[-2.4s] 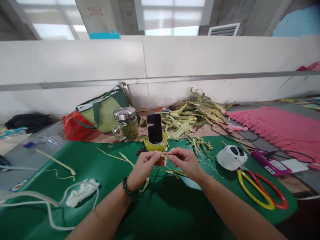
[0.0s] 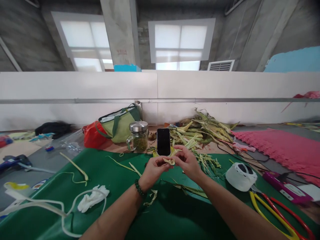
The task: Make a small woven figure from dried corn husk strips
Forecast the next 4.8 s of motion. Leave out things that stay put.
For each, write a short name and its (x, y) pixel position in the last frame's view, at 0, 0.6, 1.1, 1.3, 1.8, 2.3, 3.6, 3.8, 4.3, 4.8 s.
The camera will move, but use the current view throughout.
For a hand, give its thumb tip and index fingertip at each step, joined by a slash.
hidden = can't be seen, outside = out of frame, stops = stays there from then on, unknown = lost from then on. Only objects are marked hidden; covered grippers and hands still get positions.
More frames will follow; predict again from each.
small knotted corn husk figure: (170, 160) (171, 162) (172, 165) (173, 166) (174, 169) (173, 166) stops
left hand: (175, 164)/(173, 161) (176, 166)/(169, 163) (175, 167)/(172, 165) (174, 168)/(174, 166) (175, 170)/(174, 169) (178, 171)/(172, 167) stops
right hand: (173, 156)/(174, 149) (175, 162)/(174, 165) (175, 163)/(174, 167) (176, 165)/(176, 168) (179, 168)/(177, 172) (178, 166)/(176, 168) (177, 166)/(175, 169) (177, 164)/(175, 167) (178, 163)/(176, 165) (178, 159)/(179, 164)

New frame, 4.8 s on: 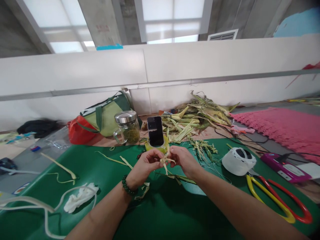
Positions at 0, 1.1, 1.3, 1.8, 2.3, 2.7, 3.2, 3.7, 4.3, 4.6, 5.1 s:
small knotted corn husk figure: (165, 159) (163, 158) (161, 158) (161, 159) (163, 160) (162, 159) (162, 159) (162, 159) (160, 159) (157, 157) (161, 160)
right hand: (168, 151)/(170, 156) (166, 152)/(170, 160) (168, 149)/(171, 157) (164, 160)/(164, 162) (164, 163)/(164, 164) (166, 161)/(165, 163) (166, 158)/(166, 162) (164, 159)/(162, 159) (163, 160)/(164, 165) (166, 166)/(163, 170) (163, 158)/(168, 163)

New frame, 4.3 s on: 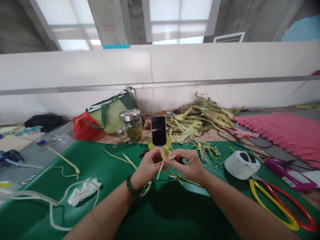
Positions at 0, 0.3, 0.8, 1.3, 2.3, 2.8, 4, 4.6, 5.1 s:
left hand: (174, 165)/(164, 159) (170, 158)/(161, 155) (172, 162)/(164, 157) (162, 148)/(170, 153) (167, 152)/(170, 157) (167, 151)/(170, 160) (170, 159)/(172, 154) (171, 161)/(172, 152) (167, 152)/(169, 158)
right hand: (167, 159)/(167, 164) (169, 165)/(166, 169) (166, 157)/(171, 162) (168, 153)/(173, 158) (164, 162)/(169, 159) (168, 151)/(173, 160) (172, 147)/(174, 159) (169, 151)/(173, 157) (167, 152)/(170, 159)

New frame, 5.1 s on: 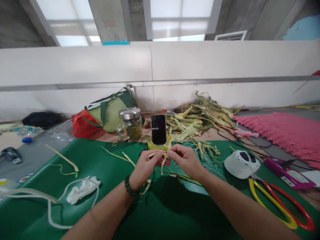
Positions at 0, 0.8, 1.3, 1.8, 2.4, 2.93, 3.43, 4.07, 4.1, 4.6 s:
small knotted corn husk figure: (165, 155) (164, 152) (165, 152) (165, 155) (168, 156) (169, 156) (175, 147) hidden hidden hidden
left hand: (167, 151)/(169, 157) (165, 149)/(168, 155) (163, 147)/(167, 153) (170, 153)/(168, 164) (170, 156)/(170, 160) (170, 156)/(169, 161) (168, 155)/(165, 144) (164, 157)/(167, 149) (165, 157)/(168, 150) (165, 159)/(169, 155)
right hand: (167, 151)/(170, 158) (166, 153)/(169, 151) (168, 153)/(169, 158) (166, 153)/(170, 158) (170, 150)/(171, 156) (172, 145)/(174, 154) (177, 142)/(176, 146) (190, 125)/(190, 126) (189, 120)/(189, 120) (185, 120)/(187, 117)

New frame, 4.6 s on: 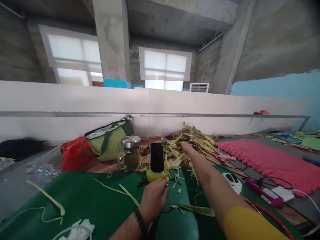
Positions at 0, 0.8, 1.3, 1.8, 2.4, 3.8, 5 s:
broad pale corn husk leaf: hidden hidden (187, 135) (167, 177) (171, 174) (169, 171) (168, 178)
left hand: (167, 187)/(170, 183) (168, 189)/(171, 187) (169, 180)/(165, 166) (169, 176)/(169, 169) (169, 174)/(169, 174) (169, 177)/(159, 169) (171, 175)/(171, 178)
right hand: (179, 147)/(180, 144) (181, 146)/(182, 144) (183, 131)/(184, 133) (166, 172)/(169, 167) (178, 172)/(174, 157) (176, 168)/(177, 173) (171, 180)/(173, 179)

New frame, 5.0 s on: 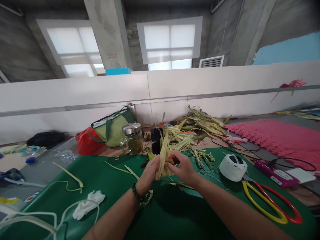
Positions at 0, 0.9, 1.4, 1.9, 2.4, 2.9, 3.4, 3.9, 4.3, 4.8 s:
broad pale corn husk leaf: (163, 160) (160, 152) (164, 157) (163, 156) (161, 156) (173, 145) (160, 155) (162, 152) (163, 151) (174, 140)
short corn husk strip with curled tip: hidden hidden hidden hidden hidden (160, 171) (164, 212) stops
narrow pale corn husk sliver: hidden hidden hidden (187, 134) (195, 130) hidden hidden hidden hidden hidden
right hand: (167, 162)/(169, 161) (163, 167)/(167, 166) (170, 158)/(172, 161) (182, 142)/(185, 141) (191, 138)/(194, 139) (170, 156)/(174, 159) (162, 166)/(170, 168) (169, 154)/(173, 165) (169, 154)/(173, 163) (182, 141)/(183, 149)

